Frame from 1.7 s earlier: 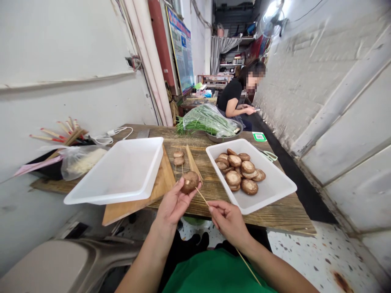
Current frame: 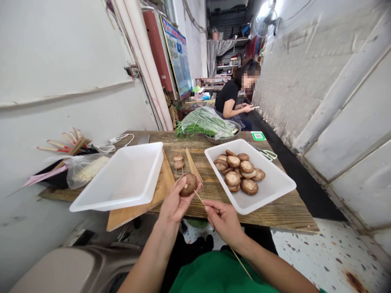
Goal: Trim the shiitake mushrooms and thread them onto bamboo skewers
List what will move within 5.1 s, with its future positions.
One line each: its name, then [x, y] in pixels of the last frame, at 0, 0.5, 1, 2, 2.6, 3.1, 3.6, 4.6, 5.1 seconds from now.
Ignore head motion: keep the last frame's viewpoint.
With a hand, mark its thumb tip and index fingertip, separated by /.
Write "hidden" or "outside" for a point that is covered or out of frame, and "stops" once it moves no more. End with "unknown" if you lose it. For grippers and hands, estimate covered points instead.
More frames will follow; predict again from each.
large shiitake mushroom: [189, 184] [189, 184] [187, 185] [186, 185] [189, 184] [190, 184] [195, 186] [193, 188] [201, 191]
bamboo skewer: [220, 230] [219, 231] [217, 232] [212, 235] [211, 231] [212, 220] [217, 228] [209, 213] [213, 213]
left hand: [187, 179]/[189, 176] [188, 179]/[189, 175] [187, 180]/[188, 177] [186, 180]/[187, 178] [189, 179]/[189, 177] [189, 179]/[189, 173] [194, 179]/[195, 176] [192, 181]/[192, 179] [202, 184]/[203, 182]
right hand: [205, 208]/[199, 204] [204, 207]/[199, 204] [201, 206]/[197, 203] [197, 203]/[193, 203] [198, 198]/[194, 199] [201, 201]/[196, 206] [206, 204]/[199, 206] [203, 202]/[197, 208] [205, 198]/[203, 207]

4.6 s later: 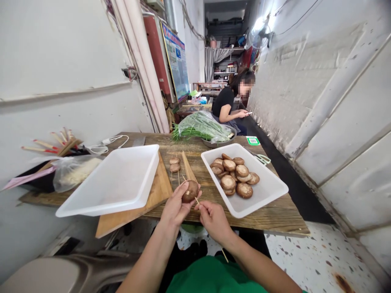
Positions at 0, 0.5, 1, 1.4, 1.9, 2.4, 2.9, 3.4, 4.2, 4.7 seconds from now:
large shiitake mushroom: [190, 191] [198, 194] [191, 194] [192, 193] [196, 191] [206, 188] [218, 185] [253, 177] [249, 178] [246, 180]
bamboo skewer: [205, 216] [209, 217] [202, 214] [202, 213] [206, 206] [212, 203] [226, 202] [259, 196] [255, 197] [252, 197]
left hand: [189, 184]/[189, 182] [198, 188]/[200, 186] [190, 188]/[190, 185] [193, 188]/[192, 185] [188, 182]/[196, 181] [199, 186]/[203, 180] [206, 189]/[207, 192] [223, 167]/[219, 156] [194, 169]/[191, 172] [196, 180]/[193, 182]
right hand: [199, 206]/[193, 212] [201, 201]/[199, 211] [206, 220]/[199, 226] [205, 220]/[199, 227] [206, 212]/[200, 215] [216, 210]/[208, 214] [231, 212]/[221, 214] [261, 203]/[252, 199] [257, 203]/[248, 201] [253, 201]/[246, 201]

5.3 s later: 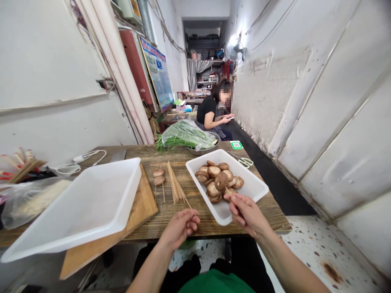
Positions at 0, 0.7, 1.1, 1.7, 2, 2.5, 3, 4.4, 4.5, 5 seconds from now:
large shiitake mushroom: [221, 181] [217, 169] [229, 166] [231, 176] [198, 205] [181, 228] [185, 224] [182, 220] [184, 221] [188, 223]
small shiitake mushroom: hidden hidden [203, 171] [204, 163] [176, 181] [162, 196] [163, 199] [161, 205] stops
bamboo skewer: [230, 193] [228, 178] [240, 179] [241, 196] [209, 220] [194, 239] [197, 236] [191, 237] [192, 237] [195, 240]
bamboo skewer: [188, 204] [185, 186] [186, 171] [186, 176] stops
left hand: [197, 211]/[197, 214] [187, 213]/[186, 224] [194, 172]/[187, 179] [201, 168]/[204, 162] [178, 191]/[175, 169] [158, 194]/[160, 187] [163, 193]/[162, 190] [183, 211]/[184, 206] [185, 211]/[185, 206] [189, 214]/[189, 211]
right hand: [231, 195]/[226, 197] [226, 178]/[224, 182] [242, 183]/[236, 189] [245, 200]/[237, 204] [216, 230]/[210, 240] [200, 251]/[198, 264] [202, 246]/[199, 260] [194, 244]/[190, 256] [195, 244]/[191, 256] [195, 239]/[192, 252]

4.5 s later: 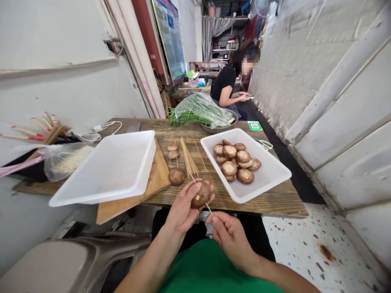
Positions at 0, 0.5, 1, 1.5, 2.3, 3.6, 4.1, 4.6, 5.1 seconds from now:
large shiitake mushroom: [201, 194] [204, 196] [206, 197] [207, 199] [203, 214] [203, 215] [204, 214] stops
small shiitake mushroom: [177, 176] [177, 176] [177, 176] [182, 176] [178, 172] [179, 174] [181, 176] [186, 177] [190, 180]
bamboo skewer: [209, 209] [211, 213] [212, 209] [213, 211] [209, 223] stops
left hand: [201, 185]/[201, 180] [205, 188]/[205, 185] [180, 181]/[170, 175] [187, 181]/[175, 172] [172, 170]/[174, 167] [174, 171]/[176, 169] [179, 173]/[180, 170] [182, 175]/[183, 172] [187, 177]/[188, 173]
right hand: [212, 216]/[207, 225] [212, 212]/[208, 222] [214, 207]/[210, 216] [215, 209]/[211, 218] [215, 224]/[212, 237] [215, 224]/[212, 237] [216, 225]/[212, 236] stops

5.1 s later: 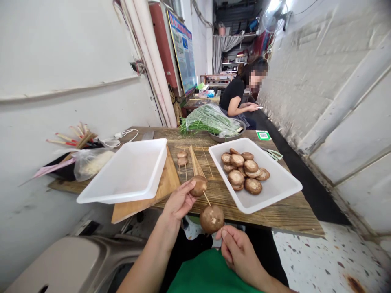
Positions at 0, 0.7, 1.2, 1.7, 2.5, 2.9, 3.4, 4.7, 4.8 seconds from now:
large shiitake mushroom: [212, 219] [213, 207] [202, 203] [182, 210] [185, 199] [184, 195] [187, 186] stops
small shiitake mushroom: [198, 186] [203, 187] [195, 184] [173, 192] [177, 184] [175, 183] [178, 176] stops
bamboo skewer: [217, 229] [219, 219] [212, 219] [192, 225] [194, 209] [191, 204] [195, 191] [198, 190] [199, 190]
bamboo skewer: hidden hidden hidden hidden hidden [209, 200] [213, 225] [219, 235] [220, 236]
left hand: [196, 183]/[196, 179] [194, 179]/[202, 180] [192, 187]/[202, 186] [178, 200]/[181, 194] [186, 190]/[185, 184] [183, 188]/[182, 182] [184, 179]/[184, 174] stops
right hand: [222, 229]/[217, 241] [223, 219]/[218, 229] [214, 211]/[210, 222] [209, 180]/[206, 180] [212, 202]/[215, 200] [212, 202]/[210, 200] [222, 241]/[212, 229] [238, 248]/[234, 256] [216, 231]/[208, 231]

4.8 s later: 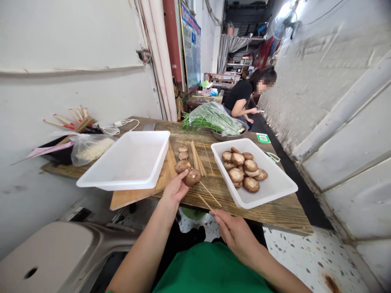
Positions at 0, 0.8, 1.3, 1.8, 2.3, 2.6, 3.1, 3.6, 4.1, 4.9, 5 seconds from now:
large shiitake mushroom: [192, 177] [193, 178] [195, 179] [199, 182] [199, 181] [199, 182] [200, 181] [200, 184] [202, 186] [204, 188] [204, 189]
small shiitake mushroom: [183, 167] [184, 167] [186, 168] [190, 169] [190, 169] [191, 170] [192, 169] [192, 172] [196, 174] stops
bamboo skewer: [201, 183] [201, 184] [203, 185] [206, 188] [206, 188] [207, 189] [207, 189] [207, 191] [209, 194] [211, 195] [212, 196]
bamboo skewer: [223, 225] [214, 215] [214, 212] [215, 212] [213, 210] [212, 210] [210, 208] [207, 208] [208, 207] [210, 199] [210, 199]
left hand: [190, 171]/[189, 166] [191, 171]/[190, 166] [193, 172]/[192, 167] [197, 175]/[195, 170] [197, 175]/[195, 170] [198, 175]/[196, 170] [198, 175]/[197, 171] [199, 179]/[197, 176] [201, 180]/[201, 178] [192, 171]/[198, 174] [190, 170]/[197, 174]
right hand: [220, 220]/[211, 220] [213, 213]/[204, 205] [214, 213]/[206, 204] [215, 213]/[207, 205] [219, 217]/[211, 211] [218, 217]/[210, 214] [212, 214]/[207, 211] [212, 213]/[207, 210] [211, 210]/[207, 209] [216, 206]/[212, 210] [215, 207]/[211, 212]

